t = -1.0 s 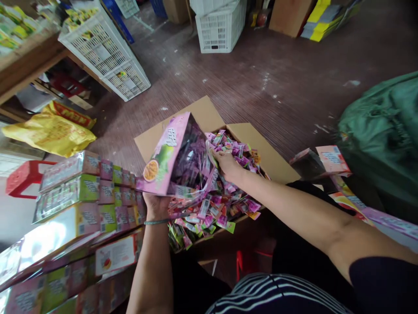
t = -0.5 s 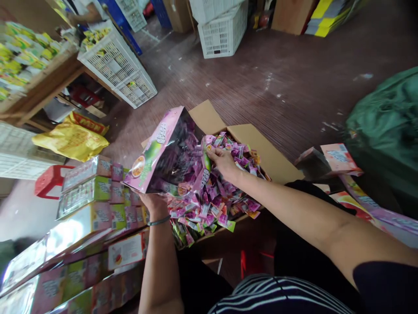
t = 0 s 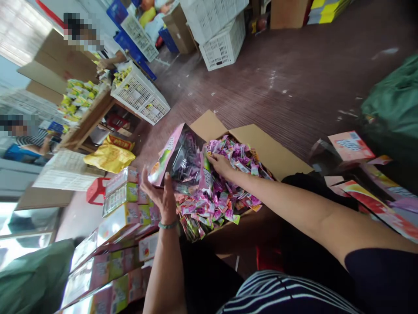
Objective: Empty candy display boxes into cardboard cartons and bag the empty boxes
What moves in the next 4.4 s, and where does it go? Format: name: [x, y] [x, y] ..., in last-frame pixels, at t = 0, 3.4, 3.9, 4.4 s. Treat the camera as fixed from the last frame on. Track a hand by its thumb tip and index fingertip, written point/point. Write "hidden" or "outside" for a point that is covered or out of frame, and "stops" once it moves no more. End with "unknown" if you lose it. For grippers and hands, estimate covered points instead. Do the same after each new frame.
pink candy display box: [181, 162] [199, 171] hidden hidden
left hand: [168, 175]/[146, 168] [168, 194]/[176, 188] unknown
right hand: [207, 156]/[211, 164] [204, 166]/[214, 173] unknown

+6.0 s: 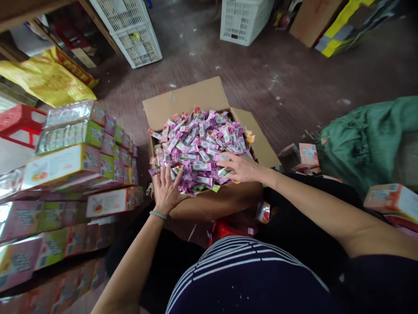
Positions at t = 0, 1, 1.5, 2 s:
heap of purple candy packets: [201, 151] [201, 160] [203, 160] [200, 151]
left hand: [190, 190]/[179, 167] [185, 149]/[177, 132] [173, 143]/[167, 134] [164, 182]/[149, 183]
right hand: [225, 175]/[216, 165] [184, 137]/[185, 125] [197, 137]/[198, 129] [221, 181]/[215, 162]

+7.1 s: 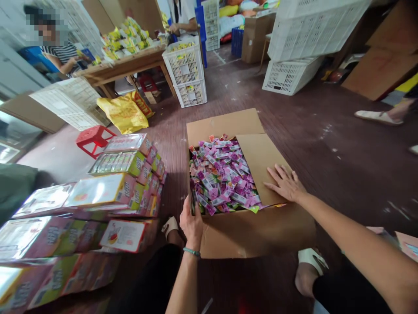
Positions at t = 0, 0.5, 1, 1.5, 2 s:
large brown cardboard carton: [232, 185] [237, 181] [244, 150] [246, 171] [237, 167]
left hand: [194, 203]/[184, 198] [247, 192]/[248, 174] unknown
right hand: [266, 182]/[268, 169] [262, 183]/[266, 171] [304, 199]/[313, 200] [293, 201]/[308, 168] [256, 174]/[263, 159]

